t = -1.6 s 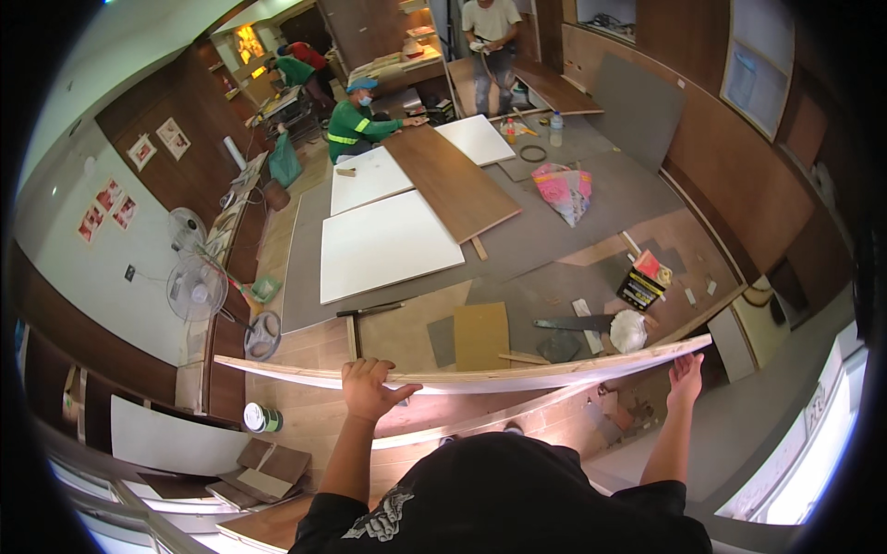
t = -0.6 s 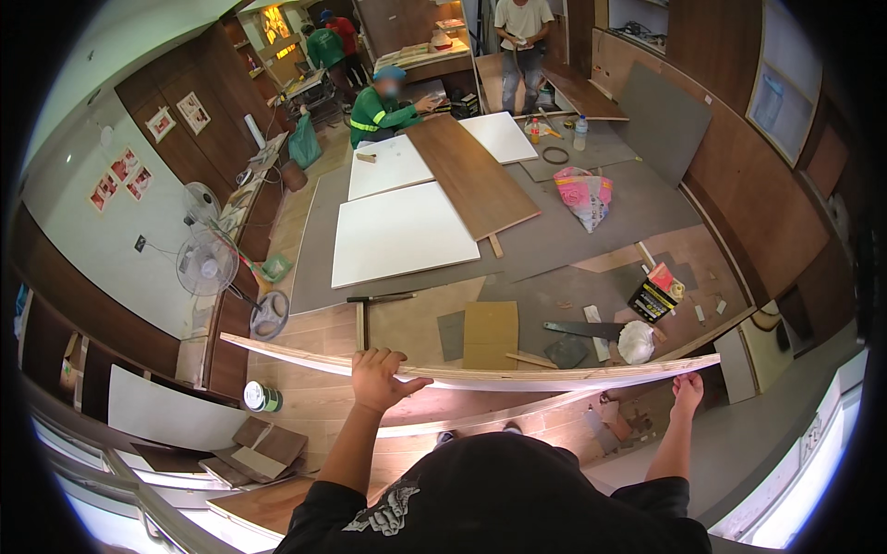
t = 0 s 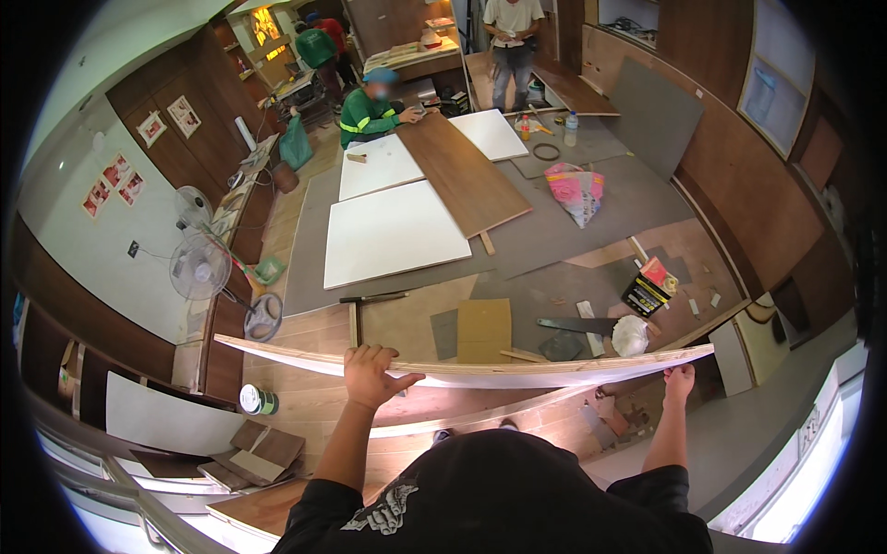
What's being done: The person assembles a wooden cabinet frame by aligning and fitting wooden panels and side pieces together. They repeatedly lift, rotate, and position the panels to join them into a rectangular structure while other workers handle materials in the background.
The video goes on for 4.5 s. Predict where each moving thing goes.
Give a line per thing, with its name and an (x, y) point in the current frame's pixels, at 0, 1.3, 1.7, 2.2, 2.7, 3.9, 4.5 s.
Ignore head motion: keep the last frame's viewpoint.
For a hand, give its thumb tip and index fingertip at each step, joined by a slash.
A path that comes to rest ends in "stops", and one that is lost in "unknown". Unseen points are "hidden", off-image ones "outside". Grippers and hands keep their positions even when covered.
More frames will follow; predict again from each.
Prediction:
large plywood panel with white face: (468, 377) (462, 378) (459, 377) (452, 377) (453, 377) (487, 373) (498, 363)
left hand: (422, 376)/(394, 359) (421, 376)/(396, 359) (424, 375)/(397, 358) (422, 378)/(397, 359) (372, 375)/(345, 357) (438, 315)/(435, 305) (525, 318)/(502, 315)
right hand: (678, 363)/(676, 361) (684, 363)/(683, 361) (687, 361)/(677, 359) (620, 411)/(620, 413) (667, 391)/(653, 384) (652, 370)/(665, 354) (665, 360)/(664, 348)

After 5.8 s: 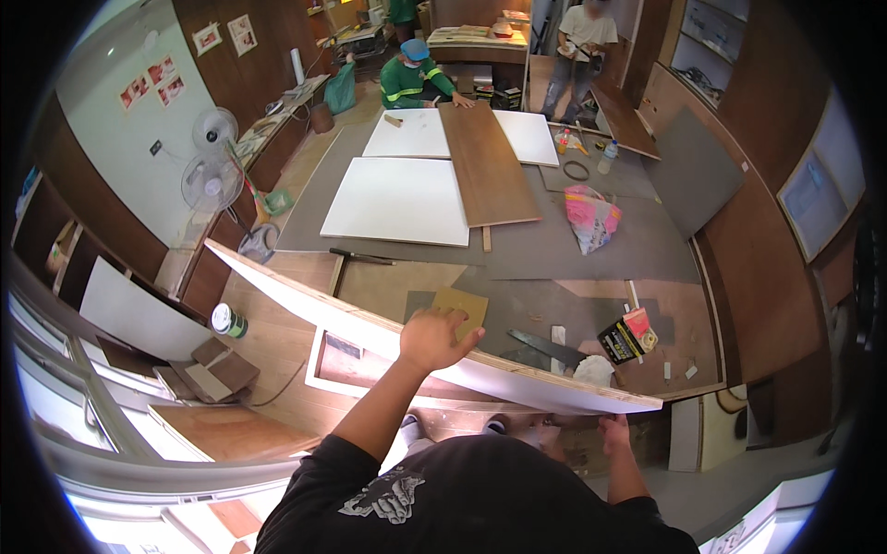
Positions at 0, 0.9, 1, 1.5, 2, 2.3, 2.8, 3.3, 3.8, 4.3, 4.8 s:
large plywood panel with white face: (423, 352) (445, 369) (441, 374) (445, 376) (443, 373) (435, 376) (423, 376) (410, 368) (409, 356) (416, 344) (368, 333)
left hand: (479, 331)/(463, 320) (460, 343)/(445, 333) (455, 343)/(442, 333) (449, 345)/(437, 336) (451, 346)/(439, 337) (452, 352)/(439, 343) (453, 358)/(439, 347) (463, 353)/(450, 342) (473, 337)/(458, 328) (481, 328)/(463, 322) (484, 333)/(475, 323)
right hand: (599, 420)/(606, 405) (581, 419)/(584, 410) (574, 425)/(576, 417) (577, 425)/(582, 416) (567, 422)/(571, 417) (562, 422)/(564, 420) (583, 419)/(577, 418) (597, 421)/(592, 426) (558, 457)/(559, 458) (530, 430)/(521, 438) (513, 336)/(521, 315)

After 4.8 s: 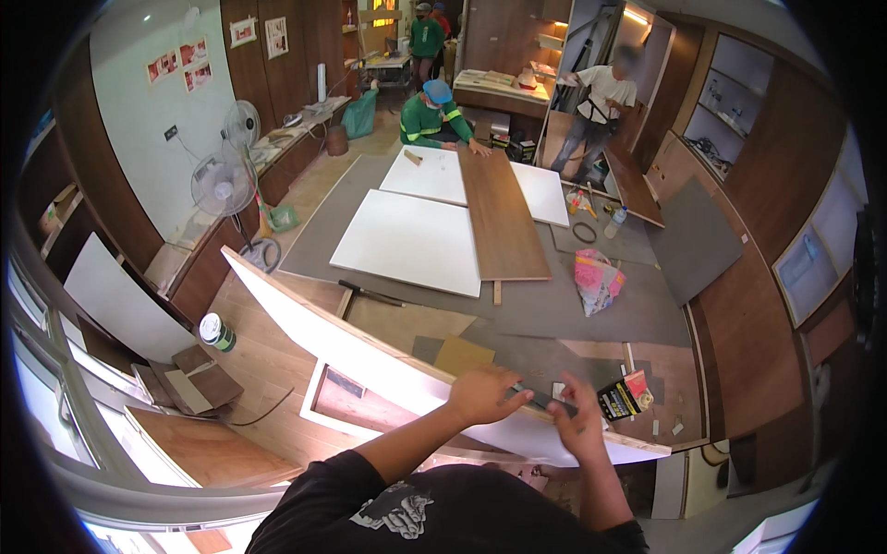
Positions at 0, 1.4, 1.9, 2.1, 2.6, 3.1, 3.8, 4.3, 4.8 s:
large plywood panel with white face: (409, 384) (370, 369) (361, 365) (363, 365) (368, 369) (380, 373) (393, 376) (446, 398) (509, 416)
left hand: (528, 396)/(516, 384) (322, 325)/(314, 304) (279, 296)/(269, 277) (281, 299)/(271, 280) (270, 293)/(271, 286) (268, 290)/(267, 286) (271, 292)/(269, 287) (433, 351)/(443, 325) (475, 385)/(472, 358)
right hand: (555, 400)/(563, 381) (573, 397)/(580, 410) (565, 401)/(574, 412) (566, 403)/(575, 410) (569, 409)/(578, 421) (554, 405)/(562, 411) (554, 401)/(561, 408) (545, 398)/(554, 406) (550, 425)/(561, 406)

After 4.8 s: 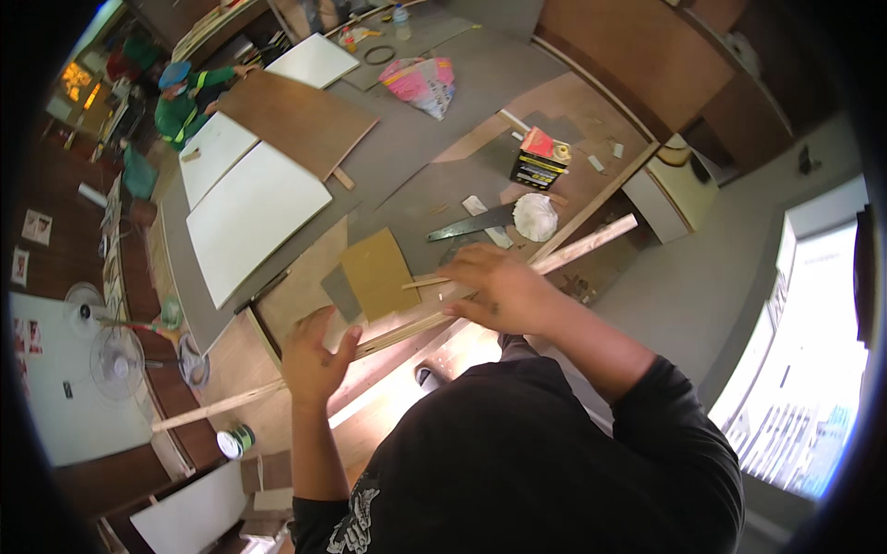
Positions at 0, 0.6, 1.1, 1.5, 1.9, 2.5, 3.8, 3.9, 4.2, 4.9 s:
large plywood panel with white face: (409, 330) (452, 297) (424, 318) (436, 309) (415, 331) (398, 336) (315, 370) (315, 371) (321, 377) (312, 407)
left hand: (354, 330)/(330, 307) (305, 322)/(302, 327) (321, 324)/(308, 333) (323, 318)/(308, 325) (325, 314)/(309, 322) (326, 312)/(312, 320) (302, 427)/(322, 435) (301, 433)/(319, 439) (293, 442)/(289, 434) (281, 416)/(266, 412)
right hand: (452, 306)/(448, 273) (599, 263)/(579, 240) (601, 270)/(576, 246) (591, 228)/(576, 215) (584, 221)/(588, 225) (568, 287)/(574, 288) (482, 285)/(469, 293) (485, 290)/(470, 299) (493, 307)/(470, 320) (485, 329)/(468, 341)

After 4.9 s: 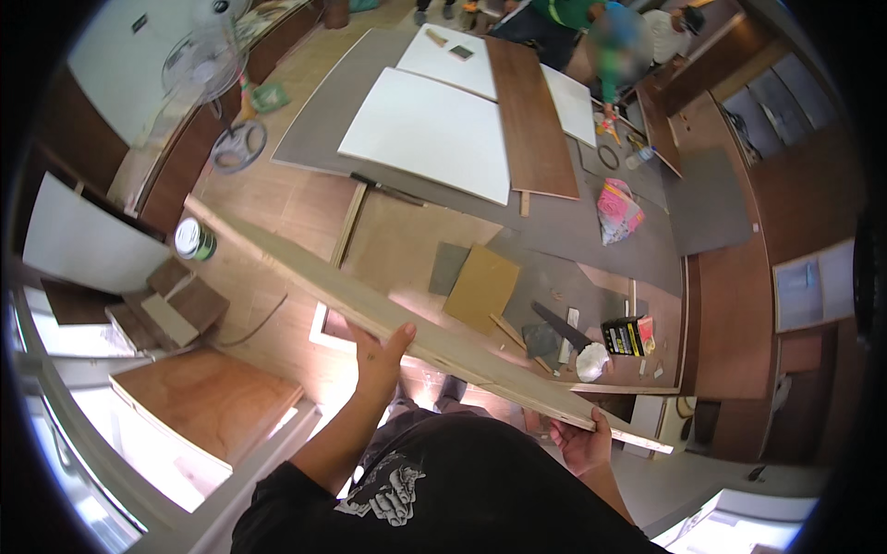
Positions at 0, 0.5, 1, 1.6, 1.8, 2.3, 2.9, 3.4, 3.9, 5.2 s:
large plywood panel with white face: (423, 343) (439, 341) (474, 341) (505, 345) (502, 346) (498, 349) (449, 340) (421, 339) (458, 339) (434, 322)
left hand: (409, 328)/(363, 299) (401, 312)/(356, 283) (396, 286)/(353, 270) (368, 260)/(338, 252) (364, 265)/(335, 255) (367, 270)/(344, 262) (394, 306)/(358, 285) (376, 309)/(375, 299) (366, 297)/(370, 291) (265, 221)/(269, 229)
right hand: (599, 408)/(571, 405) (593, 414)/(566, 424) (561, 405)/(571, 372) (546, 383)/(550, 366) (542, 386)/(546, 368) (543, 395)/(546, 366) (541, 414)/(551, 389) (631, 402)/(628, 399) (649, 418)/(622, 413) (615, 411)/(604, 400)

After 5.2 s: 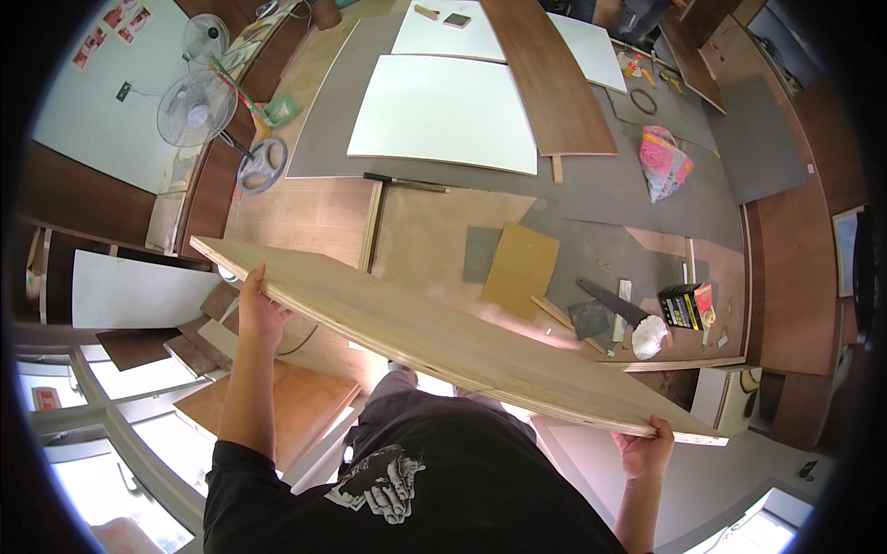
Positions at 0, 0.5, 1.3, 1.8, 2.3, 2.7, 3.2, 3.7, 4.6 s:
large plywood panel with white face: (437, 339) (430, 338) (445, 354) (460, 354) (459, 356) (460, 357) (462, 355) (408, 341) (403, 343)
left hand: (259, 262)/(272, 262) (226, 239)/(221, 234) (232, 247)/(224, 243) (235, 248)/(225, 238) (235, 250)/(224, 239) (236, 252)/(221, 239) (234, 251)/(221, 237) (233, 256)/(226, 250) (234, 256)/(221, 245)

